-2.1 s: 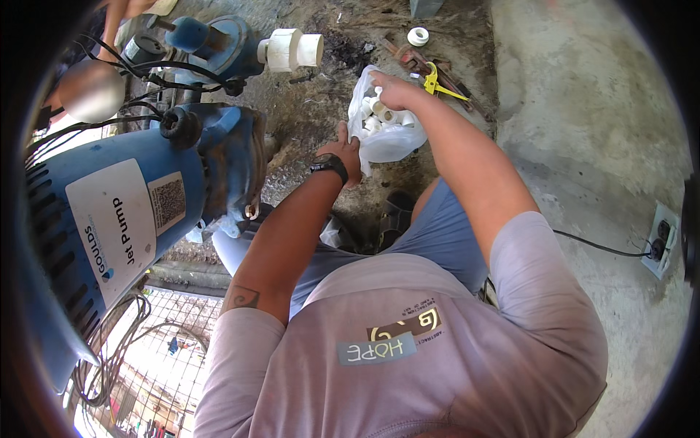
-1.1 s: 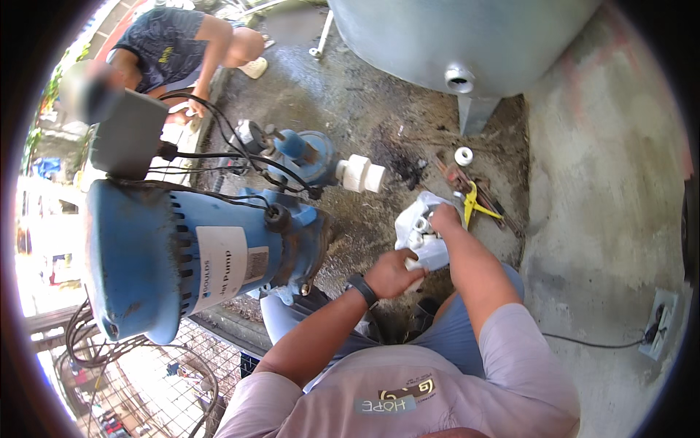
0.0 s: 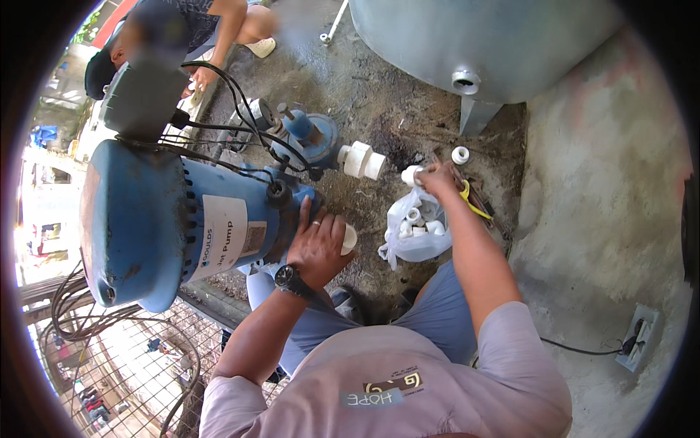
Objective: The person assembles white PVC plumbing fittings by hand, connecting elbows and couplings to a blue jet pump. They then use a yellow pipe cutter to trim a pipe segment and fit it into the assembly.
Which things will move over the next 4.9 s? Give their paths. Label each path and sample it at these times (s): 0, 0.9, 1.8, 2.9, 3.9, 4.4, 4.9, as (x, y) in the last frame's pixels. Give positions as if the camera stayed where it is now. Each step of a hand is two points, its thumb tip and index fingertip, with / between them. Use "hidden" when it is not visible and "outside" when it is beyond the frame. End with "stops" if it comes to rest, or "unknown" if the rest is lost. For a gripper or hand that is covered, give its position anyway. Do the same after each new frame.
white PVC union coupling: (345, 239) (346, 249) stops
short white PVC adapter: (412, 175) (355, 72) (363, 52) (363, 52) hidden hidden hidden
left hand: (358, 255)/(346, 219) (353, 266)/(343, 228) (352, 269)/(345, 230) (350, 271)/(343, 229) (353, 276)/(346, 231) stops
right hand: (416, 172)/(423, 176) (383, 88)/(388, 91) (455, 159)/(456, 165) (437, 168)/(443, 165) (402, 230)/(406, 228) (432, 238)/(439, 229) (429, 232)/(443, 225)

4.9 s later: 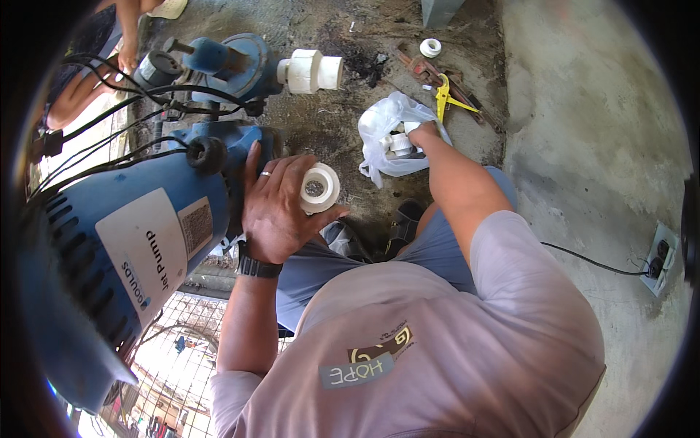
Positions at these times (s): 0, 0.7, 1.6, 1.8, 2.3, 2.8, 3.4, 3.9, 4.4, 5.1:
white PVC union coupling: (318, 187) (350, 146) (357, 75) (357, 75) (356, 73) (350, 73) (353, 72) (354, 72) (357, 73) (376, 76)
white PVC elbow: (412, 128) (411, 94) (445, 67) (397, 84) (397, 80) (396, 78) (398, 80) (396, 76) (398, 77) (423, 84)
left hand: (341, 211)/(313, 159) (370, 157)/(341, 125) (349, 67)/(350, 62) (349, 66)/(354, 61) (356, 69)/(357, 59) (374, 79)/(369, 66) (383, 73)/(369, 62) (384, 72)/(368, 61) (343, 60)/(355, 60) (353, 59)/(368, 59)
right hand: (413, 136)/(426, 126) (411, 100)/(411, 87) (431, 86)/(445, 55) (393, 101)/(398, 66) (385, 93)/(401, 60) (384, 94)/(404, 63) (387, 99)/(406, 58) (418, 104)/(424, 66) (400, 99)/(409, 64) (422, 107)/(429, 76)

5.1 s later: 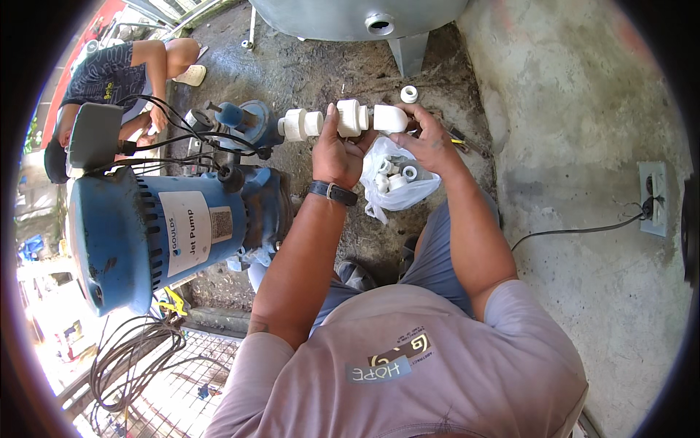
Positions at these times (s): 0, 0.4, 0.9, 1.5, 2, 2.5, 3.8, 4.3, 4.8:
white PVC union coupling: (351, 118) (351, 117) (350, 117) (352, 116) (376, 136) (369, 141) (364, 140) (366, 139) (369, 135)
white PVC elbow: (390, 118) (388, 118) (397, 120) (406, 151) hidden hidden hidden hidden hidden
left hand: (331, 108)/(344, 107) (331, 107)/(342, 106) (329, 108)/(342, 105) (331, 109)/(341, 106) (370, 141)/(363, 133) (347, 122)/(354, 137) (343, 123)/(353, 142) (347, 122)/(356, 136) (347, 120)/(358, 140)
right hand: (393, 137)/(395, 112) (394, 135)/(399, 111) (401, 134)/(404, 115) (405, 160)/(413, 142) (389, 120)/(372, 135) (366, 164)/(368, 125) (370, 149)/(373, 128) (374, 135)/(378, 121) (369, 148)/(370, 119)

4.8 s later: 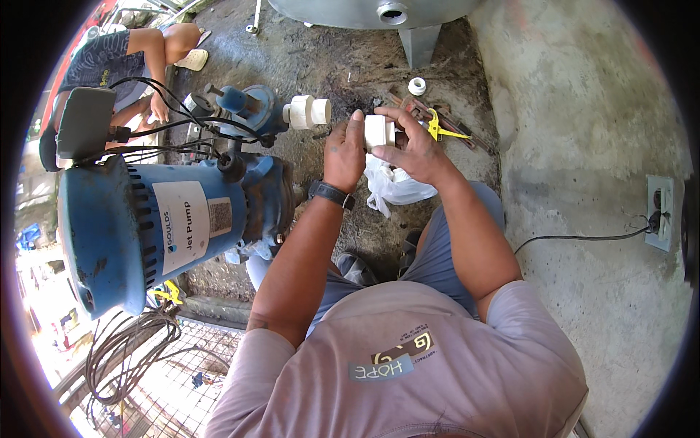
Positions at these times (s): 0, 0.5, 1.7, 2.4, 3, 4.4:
white PVC union coupling: (377, 130) (376, 130) (398, 112) (379, 118) (373, 110) (369, 110)
left hand: (356, 114)/(366, 134) (354, 114)/(371, 131) (381, 136)/(378, 133) (363, 114)/(370, 116) (354, 107)/(363, 107) (349, 108)/(360, 110)
right hand: (377, 143)/(379, 114) (390, 125)/(387, 119) (393, 114)/(395, 100) (386, 131)/(389, 106) (386, 121)/(386, 103) (383, 124)/(383, 104)

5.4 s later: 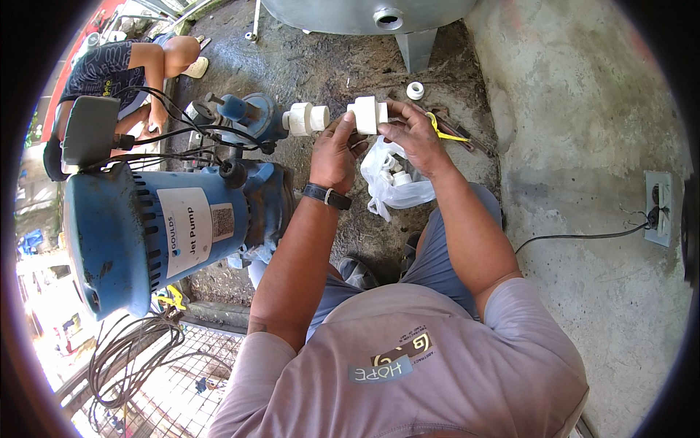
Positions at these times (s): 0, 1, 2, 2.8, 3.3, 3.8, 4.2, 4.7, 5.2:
right hand: (381, 127)/(381, 108) (409, 103)/(409, 97) (403, 157)/(408, 154) (423, 107)/(417, 104) (408, 101)/(404, 102) (395, 114)/(395, 106) (385, 116)/(391, 106) (390, 113)/(392, 106) (396, 112)/(398, 106)

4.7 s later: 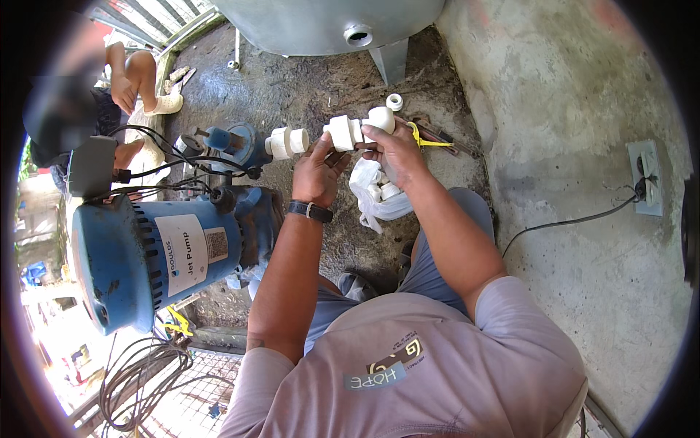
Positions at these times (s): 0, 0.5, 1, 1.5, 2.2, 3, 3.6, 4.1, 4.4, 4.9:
white PVC union coupling: (342, 132) (341, 134) (343, 136) (345, 134) (350, 134) (351, 137) (354, 142) (359, 138) (365, 137) (336, 102)
white PVC elbow: (380, 120) (384, 119) (379, 122) (382, 152) (390, 179) (390, 179) (390, 179) (390, 179) (390, 179) hidden
left hand: (323, 137)/(332, 133) (323, 138)/(331, 133) (323, 138)/(329, 133) (325, 136)/(331, 132) (329, 134)/(339, 132) (331, 135)/(342, 134) (340, 146)/(345, 144) (350, 207)/(342, 189) (307, 293)/(295, 240) (326, 349)/(305, 252)
right hand: (365, 128)/(367, 121) (372, 126)/(374, 120) (369, 128)/(369, 122) (390, 162)/(392, 144) (374, 131)/(379, 124) (354, 146)/(356, 119) (352, 153)/(355, 125) (355, 149)/(359, 125) (369, 131)/(363, 121) (318, 75)/(319, 75)

